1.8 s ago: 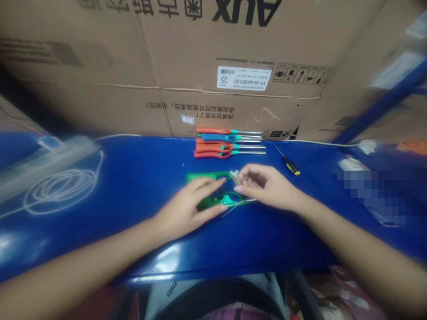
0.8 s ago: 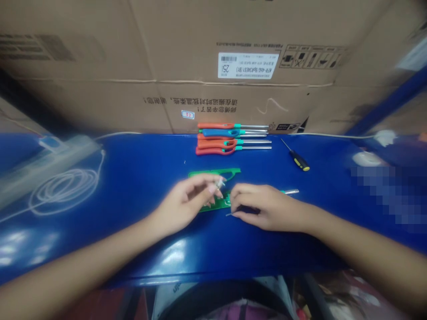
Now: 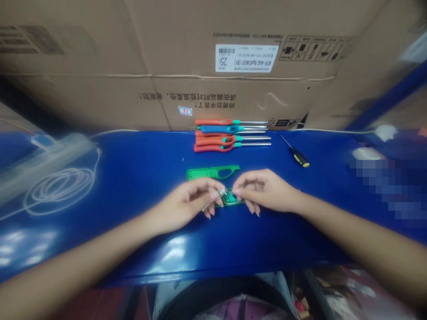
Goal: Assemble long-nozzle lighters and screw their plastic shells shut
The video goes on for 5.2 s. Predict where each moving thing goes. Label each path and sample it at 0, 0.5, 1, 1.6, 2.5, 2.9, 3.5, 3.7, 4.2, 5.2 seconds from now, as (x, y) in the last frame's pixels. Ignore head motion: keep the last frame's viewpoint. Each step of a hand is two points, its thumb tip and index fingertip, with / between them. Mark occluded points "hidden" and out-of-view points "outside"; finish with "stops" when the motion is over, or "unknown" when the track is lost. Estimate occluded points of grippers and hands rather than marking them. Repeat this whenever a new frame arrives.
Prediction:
small white and metal lighter part: (222, 191) (223, 195) (223, 196) (224, 197) (225, 197) (225, 198) (225, 199) (226, 199) (226, 199) (226, 195)
left hand: (222, 193)/(226, 192) (223, 196)/(229, 196) (223, 196)/(229, 197) (223, 198)/(229, 199) (223, 199)/(229, 199) (224, 198)/(229, 198) (224, 199)/(229, 199) (225, 199)/(230, 199) (225, 199)/(230, 197) (228, 201)/(229, 207)

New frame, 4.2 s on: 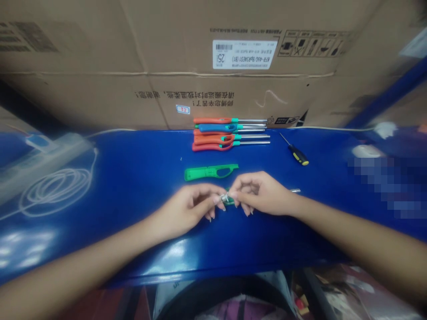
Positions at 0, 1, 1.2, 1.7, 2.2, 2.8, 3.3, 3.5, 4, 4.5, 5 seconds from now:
small white and metal lighter part: (224, 198) (225, 195) (225, 194) (225, 192) (226, 197) (217, 200) stops
left hand: (223, 198)/(229, 197) (227, 201)/(228, 207) (226, 199)/(228, 205) (225, 198)/(227, 205) (224, 201)/(227, 208) (215, 200)/(215, 202) (211, 196)/(209, 201) (211, 199)/(212, 200) (211, 203)/(211, 203) stops
right hand: (227, 199)/(233, 199) (227, 194)/(237, 196) (228, 192)/(235, 194) (229, 191)/(230, 191) (229, 195)/(234, 199) (232, 189)/(227, 188) (238, 193)/(228, 191) (237, 198)/(224, 193) (239, 216)/(217, 201) (236, 216)/(216, 198) (236, 214)/(217, 196)

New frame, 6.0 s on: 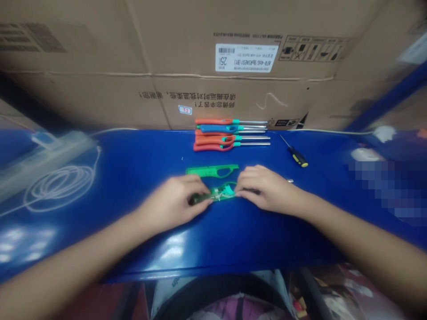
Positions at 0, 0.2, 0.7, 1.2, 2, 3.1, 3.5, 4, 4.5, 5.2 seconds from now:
green plastic shell half: (211, 171) (211, 171) (211, 171) (211, 171) (211, 171) (226, 175) (225, 187) (227, 219) (228, 213) (226, 186)
left hand: (209, 200)/(211, 197) (213, 204)/(220, 194) (216, 208)/(230, 196) (214, 200)/(229, 196) (215, 199)/(231, 197) (209, 189)/(223, 171) (213, 199)/(222, 183) (217, 205)/(223, 191) (213, 198)/(220, 188) (211, 196)/(222, 184)
right hand: (236, 194)/(238, 196) (236, 192)/(238, 196) (238, 191)/(236, 195) (239, 192)/(236, 197) (244, 185)/(231, 188) (244, 169)/(248, 173) (237, 195)/(229, 180) (242, 231)/(234, 205) (244, 218)/(241, 206) (237, 184)/(228, 180)

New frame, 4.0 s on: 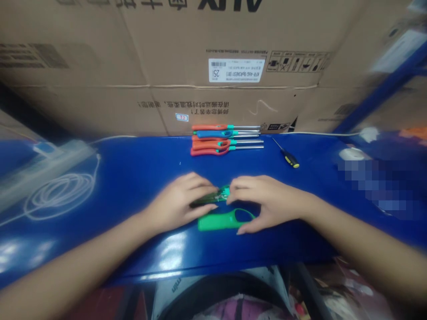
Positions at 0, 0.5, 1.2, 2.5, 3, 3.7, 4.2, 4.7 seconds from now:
green plastic shell half: (224, 220) (226, 213) (222, 188) (221, 190) (221, 191) (220, 189) (221, 186) (219, 193)
left hand: (214, 206)/(220, 192) (210, 200)/(217, 190) (209, 198)/(219, 186) (210, 201)/(217, 190) (207, 201)/(214, 189) (209, 196)/(213, 190) (212, 196)/(214, 192) (213, 204)/(217, 192)
right hand: (239, 230)/(231, 205) (240, 218)/(237, 207) (233, 186)/(224, 182) (234, 198)/(226, 185) (234, 196)/(227, 186) (237, 192)/(236, 188) (234, 191)/(237, 186) (232, 199)/(228, 190)

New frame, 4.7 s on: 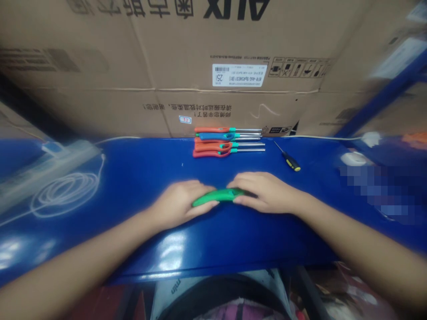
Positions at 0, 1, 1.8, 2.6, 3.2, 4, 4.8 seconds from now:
green long-nozzle lighter body: (224, 195) (224, 189) (222, 179) (223, 191) (221, 192) (227, 184) (227, 185)
green plastic shell half: (220, 195) (217, 190) (214, 181) (216, 194) (213, 194) (220, 184) (220, 185)
black and yellow screwdriver: (290, 160) (290, 160) (290, 160) (290, 160) (290, 160) (290, 160) (298, 144)
left hand: (215, 205)/(218, 194) (214, 201)/(216, 191) (209, 190)/(211, 184) (210, 204)/(211, 196) (213, 204)/(212, 201) (207, 192)/(210, 181) (207, 192)/(212, 183)
right hand: (233, 201)/(229, 192) (239, 188)/(239, 187) (251, 175)/(249, 173) (241, 187)/(237, 188) (240, 191)/(240, 194) (245, 184)/(246, 180) (290, 147)/(293, 146)

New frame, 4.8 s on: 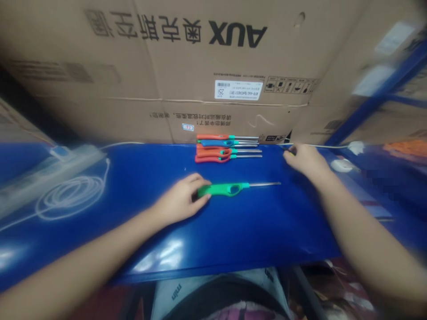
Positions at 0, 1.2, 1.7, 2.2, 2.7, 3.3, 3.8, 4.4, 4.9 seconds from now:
green long-nozzle lighter body: (228, 188) (246, 202) (243, 203) (243, 203) (243, 203) (243, 203) (243, 203) (243, 203) (239, 204)
green plastic shell half: (222, 188) (240, 203) (239, 204) stops
black and yellow screwdriver: (292, 151) (250, 154) (245, 169) (246, 170) (246, 170) (245, 174) stops
tiny screw: (185, 169) (218, 183) (219, 200) (218, 200) (218, 199) (219, 204) (220, 205) (220, 205) hidden
left hand: (209, 195)/(214, 187) (227, 214)/(234, 199) (221, 205)/(222, 198) (220, 207)/(221, 202) (220, 204)/(220, 204) (220, 211)/(221, 210) (219, 211)/(222, 212) (219, 211)/(222, 213) (222, 214)/(223, 217)
right hand: (284, 154)/(287, 153) (254, 139)/(251, 148) (251, 147)/(246, 161) (252, 148)/(247, 162) (253, 150)/(249, 162) (249, 156)/(246, 167) (251, 158)/(248, 169) (251, 159)/(247, 169) (241, 181)/(248, 161)

